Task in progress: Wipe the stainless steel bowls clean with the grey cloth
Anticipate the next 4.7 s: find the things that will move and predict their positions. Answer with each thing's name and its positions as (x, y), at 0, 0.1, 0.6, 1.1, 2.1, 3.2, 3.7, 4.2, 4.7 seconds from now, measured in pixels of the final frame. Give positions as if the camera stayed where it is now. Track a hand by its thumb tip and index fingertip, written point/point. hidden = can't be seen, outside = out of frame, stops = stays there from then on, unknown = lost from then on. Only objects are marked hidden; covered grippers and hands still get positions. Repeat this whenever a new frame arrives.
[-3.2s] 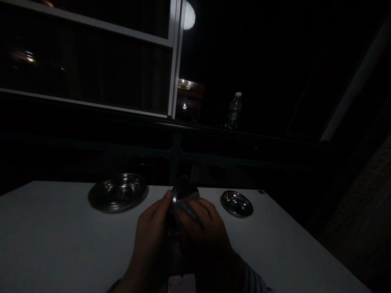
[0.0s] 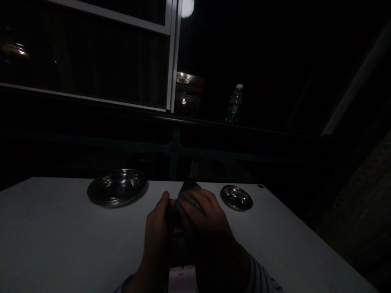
stainless steel bowl: (184, 204) (183, 204) (190, 209) (184, 206) (189, 210) (185, 203) (189, 209) (185, 203) (189, 210)
grey cloth: (192, 200) (186, 203) (202, 197) (186, 204) (199, 195) (183, 208) (199, 194) (185, 208) (199, 193)
left hand: (168, 192)/(175, 210) (168, 193)/(174, 209) (178, 194)/(182, 217) (175, 190)/(180, 204) (175, 195)/(188, 212) (165, 193)/(180, 201) (171, 195)/(190, 210) (165, 191)/(180, 204) (174, 195)/(189, 212)
right hand: (185, 214)/(179, 200) (179, 220)/(173, 205) (203, 199)/(197, 184) (179, 220)/(174, 207) (199, 204)/(194, 189) (178, 226)/(170, 210) (202, 203)/(196, 188) (179, 225)/(172, 212) (202, 201)/(195, 188)

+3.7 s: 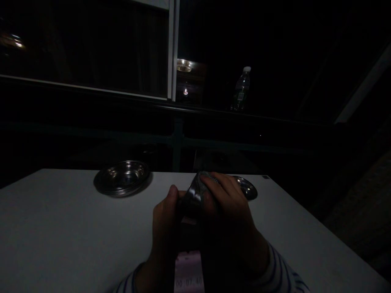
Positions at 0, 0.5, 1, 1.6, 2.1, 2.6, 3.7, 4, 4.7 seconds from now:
grey cloth: (204, 184) (190, 199) (204, 183) (200, 186) (196, 190) (195, 196) (204, 186) (191, 197) (199, 191)
left hand: (175, 185)/(194, 200) (169, 181)/(184, 194) (178, 185)/(193, 202) (183, 185)/(185, 207) (183, 183)/(187, 199) unknown
right hand: (206, 193)/(200, 178) (184, 214)/(176, 202) (207, 191)/(199, 178) (201, 196)/(194, 183) (191, 204)/(185, 192) (188, 209)/(182, 199) (207, 192)/(199, 179) (186, 208)/(180, 196) (193, 204)/(188, 191)

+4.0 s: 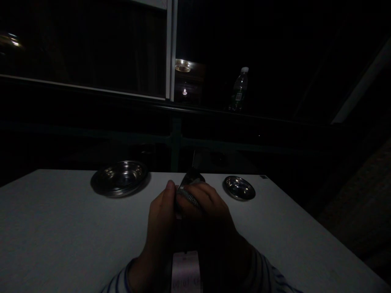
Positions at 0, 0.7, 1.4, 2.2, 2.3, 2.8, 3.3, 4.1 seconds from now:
grey cloth: (189, 196) (196, 190) (205, 183) (191, 196) (186, 199) (201, 188) (204, 185) (210, 193)
left hand: (176, 181)/(183, 201) (177, 183)/(190, 201) (175, 182)/(193, 202) (166, 177)/(186, 193) (165, 178)/(183, 192) (166, 180)/(185, 196) (172, 180)/(184, 202) (182, 180)/(181, 203)
right hand: (184, 207)/(178, 196) (191, 203)/(185, 190) (207, 190)/(199, 178) (185, 208)/(179, 196) (180, 214)/(174, 201) (194, 200)/(188, 188) (200, 197)/(193, 184) (212, 184)/(204, 173)

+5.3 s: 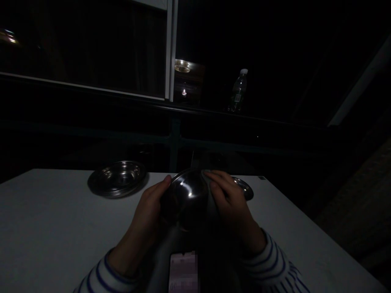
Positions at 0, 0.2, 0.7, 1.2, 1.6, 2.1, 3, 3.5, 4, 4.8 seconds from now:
stainless steel bowl: (186, 199) (186, 200) (185, 200) (186, 200) (186, 197) (180, 193) (179, 190) (179, 192) (186, 204) (185, 203)
grey cloth: (210, 195) (199, 187) (203, 190) (193, 190) (209, 193) (206, 198) (206, 199) (208, 196) (186, 195) (196, 186)
left hand: (175, 178)/(178, 188) (178, 179)/(180, 192) (176, 181)/(178, 194) (177, 181)/(175, 198) (171, 177)/(175, 182) (162, 174)/(165, 178) (156, 173)/(163, 170) (160, 173)/(164, 173) (179, 182)/(184, 190) (176, 180)/(180, 188)
right hand: (211, 184)/(202, 174) (194, 201)/(186, 189) (206, 188)/(197, 177) (187, 204)/(181, 191) (211, 182)/(202, 172) (208, 183)/(201, 171) (209, 185)/(202, 170) (211, 184)/(202, 170) (179, 214)/(173, 198) (196, 196)/(189, 180)

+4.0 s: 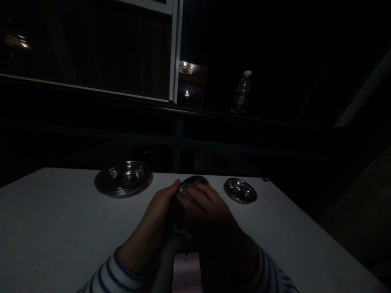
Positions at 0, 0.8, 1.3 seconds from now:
grey cloth: (189, 195) (200, 187) (204, 189)
left hand: (182, 182)/(187, 190) (180, 180)/(184, 188) (176, 179)/(181, 183)
right hand: (183, 214)/(177, 197) (199, 196)/(193, 180) (206, 193)/(195, 176)

